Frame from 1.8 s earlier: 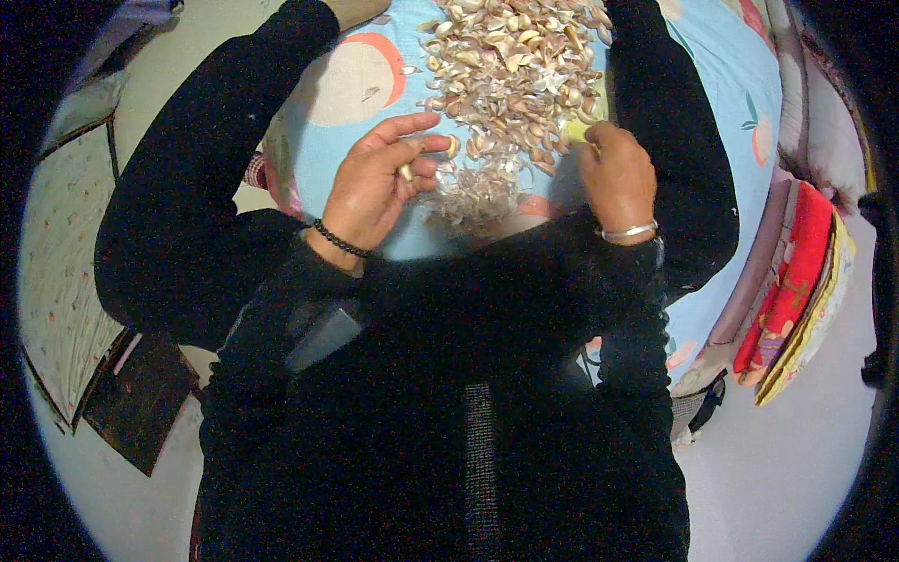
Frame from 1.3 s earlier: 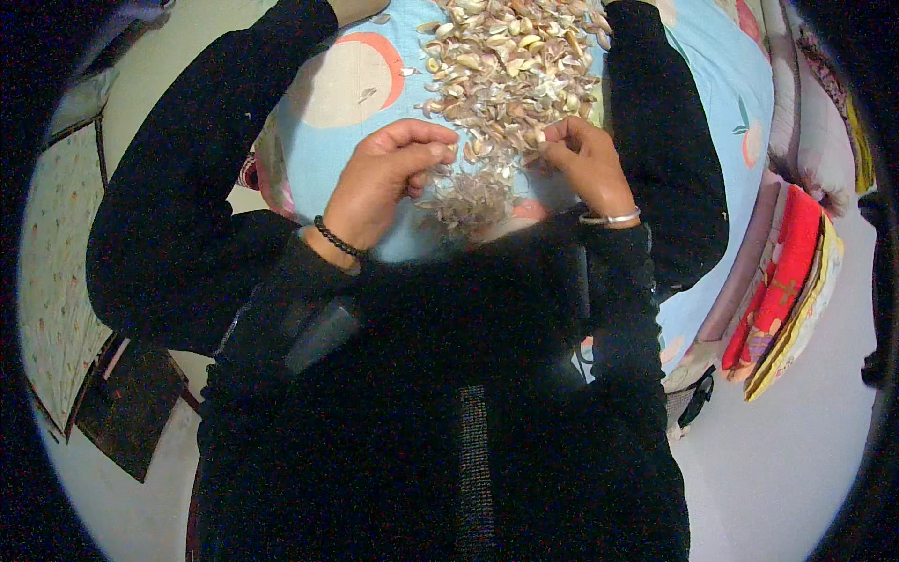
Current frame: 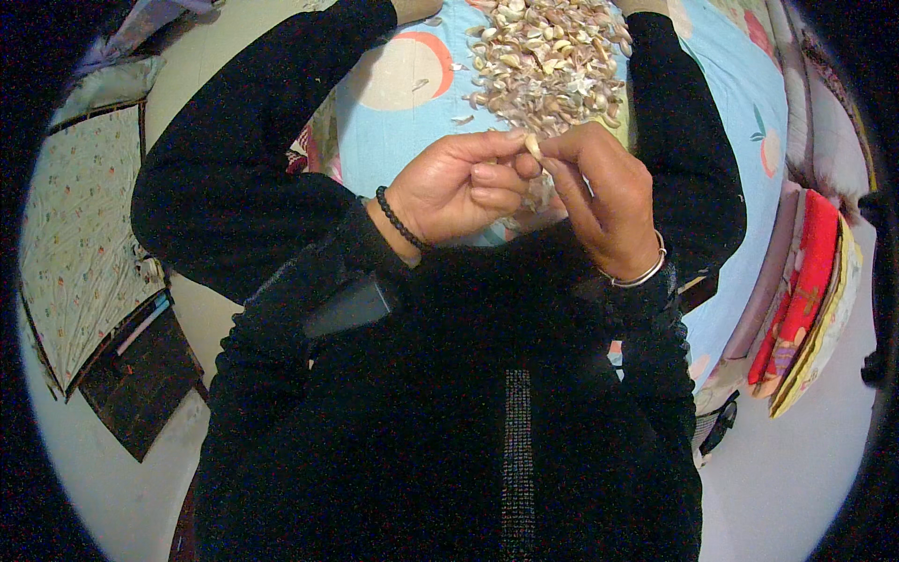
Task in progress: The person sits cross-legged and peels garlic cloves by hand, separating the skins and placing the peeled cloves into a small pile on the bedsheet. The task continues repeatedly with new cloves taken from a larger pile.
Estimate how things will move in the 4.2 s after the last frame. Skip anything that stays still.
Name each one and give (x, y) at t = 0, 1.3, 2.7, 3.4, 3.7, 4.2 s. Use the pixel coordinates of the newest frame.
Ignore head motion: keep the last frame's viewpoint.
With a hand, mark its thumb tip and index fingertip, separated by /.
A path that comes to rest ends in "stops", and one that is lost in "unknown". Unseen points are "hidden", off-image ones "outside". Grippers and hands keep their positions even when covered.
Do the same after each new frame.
slender garlic clove: (532, 145) (542, 171) (538, 160) (536, 165) (547, 175) (545, 168)
left hand: (510, 132)/(525, 146) (534, 173)/(556, 166) (534, 166)/(553, 155) (538, 163)/(556, 167) (546, 169)/(566, 171) (544, 169)/(552, 160)
right hand: (550, 165)/(556, 155) (576, 185)/(578, 179) (559, 184)/(566, 186) (553, 183)/(557, 179) (563, 182)/(576, 180) (574, 181)/(580, 180)

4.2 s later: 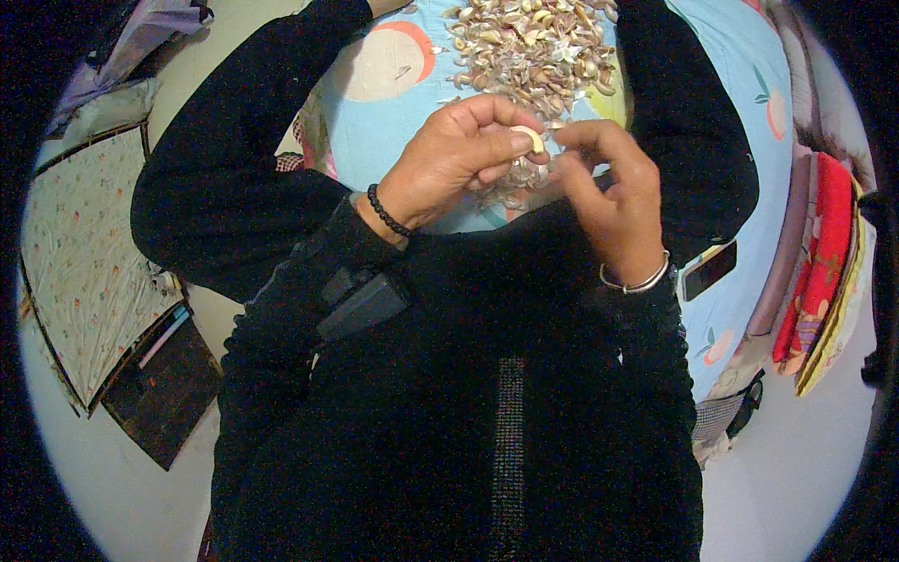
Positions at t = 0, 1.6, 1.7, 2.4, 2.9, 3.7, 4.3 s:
small peeled garlic clove: hidden hidden hidden (475, 142) (486, 151) (481, 165) (477, 176)
slender garlic clove: (531, 138) (543, 148) (541, 147) (530, 142) (539, 155) (532, 145) (527, 144)
left hand: (529, 138)/(538, 129) (528, 156)/(530, 139) (527, 155)/(529, 139) (527, 152)/(523, 136) (536, 166)/(535, 144) (531, 145)/(551, 117) (515, 141)/(544, 123)
right hand: (563, 148)/(570, 147) (552, 150)/(548, 145) (552, 149)/(548, 144) (551, 145)/(552, 145) (555, 142)/(562, 148) (543, 150)/(546, 153) (548, 139)/(549, 160)

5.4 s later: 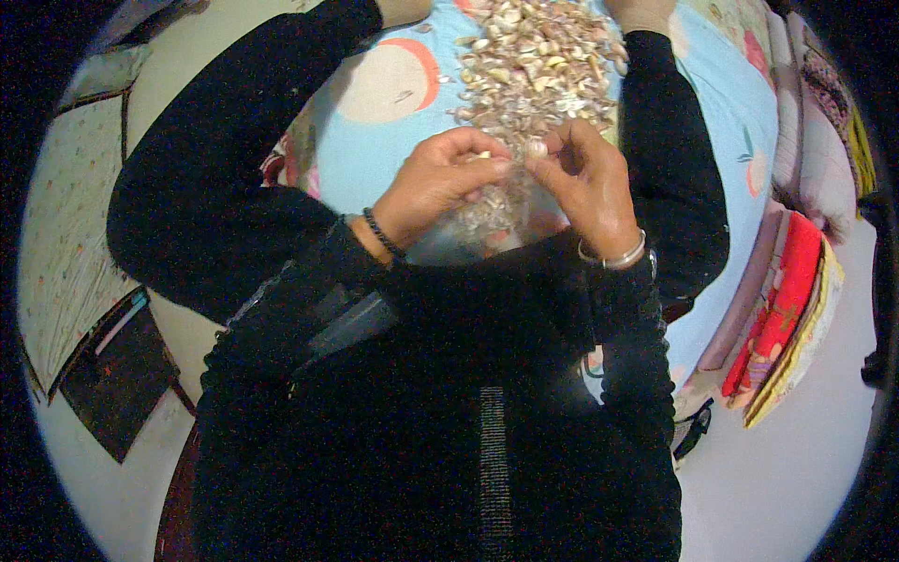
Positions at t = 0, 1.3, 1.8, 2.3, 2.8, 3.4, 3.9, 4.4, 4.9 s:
slender garlic clove: (483, 155) (496, 205) (495, 201) stops
plump garlic clove: (537, 148) (519, 212) (522, 215) (527, 201) (522, 203) (533, 197) (531, 207) stops
left hand: (505, 165)/(505, 162) (516, 223)/(507, 207) (518, 224)/(512, 212) (523, 209)/(528, 206) (514, 212)/(517, 200) (523, 196)/(525, 190) (521, 198)/(539, 206) (527, 213)/(530, 203) (524, 217)/(522, 204)
right hand: (536, 158)/(555, 156) (519, 214)/(534, 212) (533, 216)/(537, 218) (572, 181)/(574, 175) (535, 202)/(538, 207) (542, 190)/(548, 199) (553, 207)/(549, 190) (551, 203)/(550, 199) (539, 206)/(552, 208)

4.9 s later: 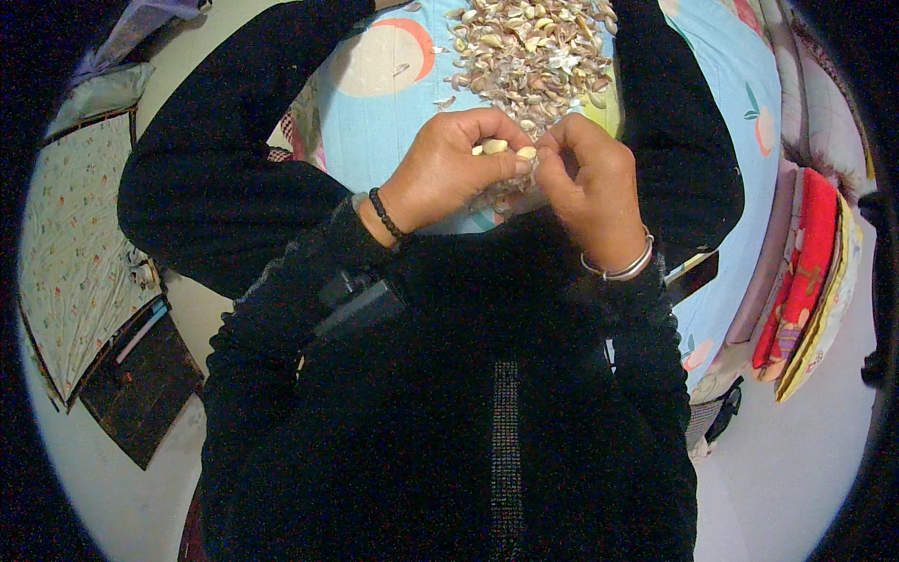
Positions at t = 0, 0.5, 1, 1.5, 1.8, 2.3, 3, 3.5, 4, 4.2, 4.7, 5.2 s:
slender garlic clove: (494, 145) (485, 125) (492, 135) (486, 126) (479, 117) (485, 121) (496, 128) (497, 133) (498, 130) (498, 129) (498, 127) hidden
plump garlic clove: (527, 153) (522, 130) (529, 141) (527, 131) (512, 122) (520, 127) (526, 140) (530, 138) (529, 151) (528, 153) (528, 129) (514, 118)
left hand: (526, 164)/(523, 153) (518, 141)/(521, 123) (525, 151)/(527, 134) (519, 139)/(529, 111) (511, 128)/(523, 110) (518, 129)/(519, 116) (523, 147)/(528, 124) (525, 147)/(528, 135) (517, 155)/(527, 140) (516, 157)/(522, 145) (519, 133)/(527, 127) (501, 117)/(518, 116)
right hand: (540, 151)/(554, 153) (569, 137)/(573, 137) (551, 134)/(555, 139) (550, 142)/(559, 146) (549, 149)/(564, 161) (537, 145)/(550, 147) (545, 150)/(551, 151) (542, 149)/(548, 146) (540, 147)/(545, 151) (539, 147)/(548, 151) (557, 149)/(562, 155) (560, 148)/(570, 145)

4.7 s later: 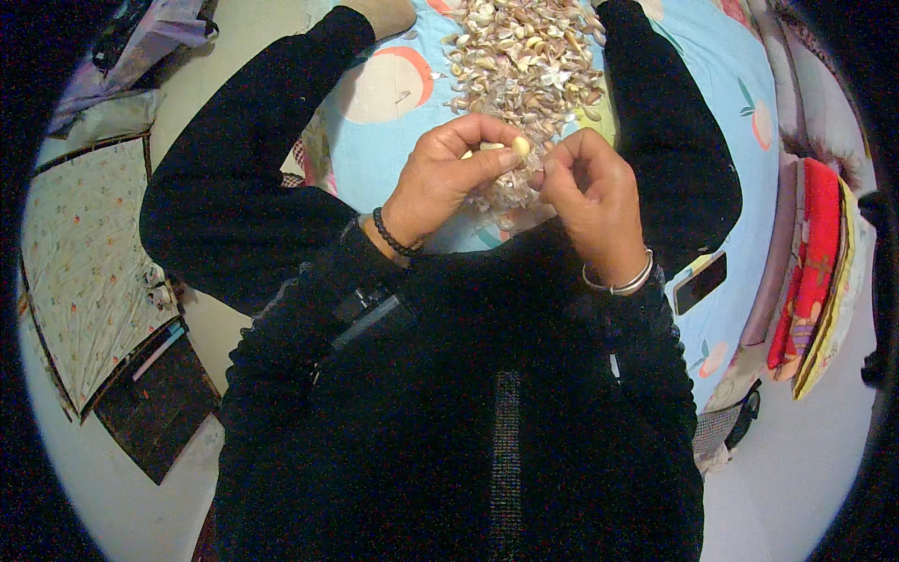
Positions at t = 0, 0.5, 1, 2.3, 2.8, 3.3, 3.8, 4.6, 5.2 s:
curved garlic clove: hidden hidden hidden hidden (522, 132) (506, 140) (511, 146) (510, 157) (497, 124)
left hand: (511, 150)/(520, 144) (493, 136)/(510, 134) (503, 154)/(513, 158) (472, 126)/(493, 129) (493, 136)/(505, 119) (507, 152)/(510, 132) (508, 160)/(504, 144) (514, 168)/(502, 158) (496, 132)/(514, 140)
right hand: (550, 163)/(555, 168) (553, 162)/(562, 158) (532, 162)/(533, 157) (596, 115)/(599, 112) (533, 121)/(527, 128) (526, 138)/(518, 142) (527, 140)/(527, 149) (523, 153)/(531, 163) (560, 161)/(565, 167)

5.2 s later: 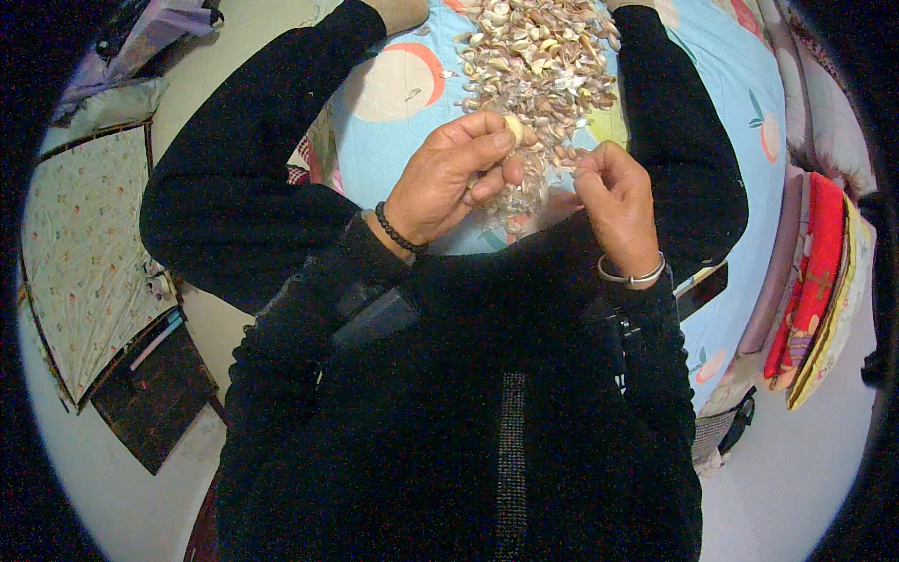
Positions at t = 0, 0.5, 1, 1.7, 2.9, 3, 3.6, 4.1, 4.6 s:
curved garlic clove: (513, 131) (531, 167) (520, 149) (528, 161) (536, 203) (536, 201) (531, 168) (532, 151) (534, 154)
left hand: (512, 139)/(528, 148) (533, 175)/(535, 175) (524, 155)/(517, 171) (527, 166)/(529, 179) (537, 192)/(543, 201) (536, 190)/(540, 198) (523, 166)/(526, 171) (522, 152)/(526, 159) (526, 151)/(552, 152)
right hand: (572, 169)/(577, 176) (558, 164)/(550, 152) (549, 163)/(547, 154) (572, 174)/(575, 172) (549, 183)/(546, 184) (549, 182)/(546, 182) (544, 186)/(556, 181) (544, 177)/(558, 173) (577, 164)/(591, 165)

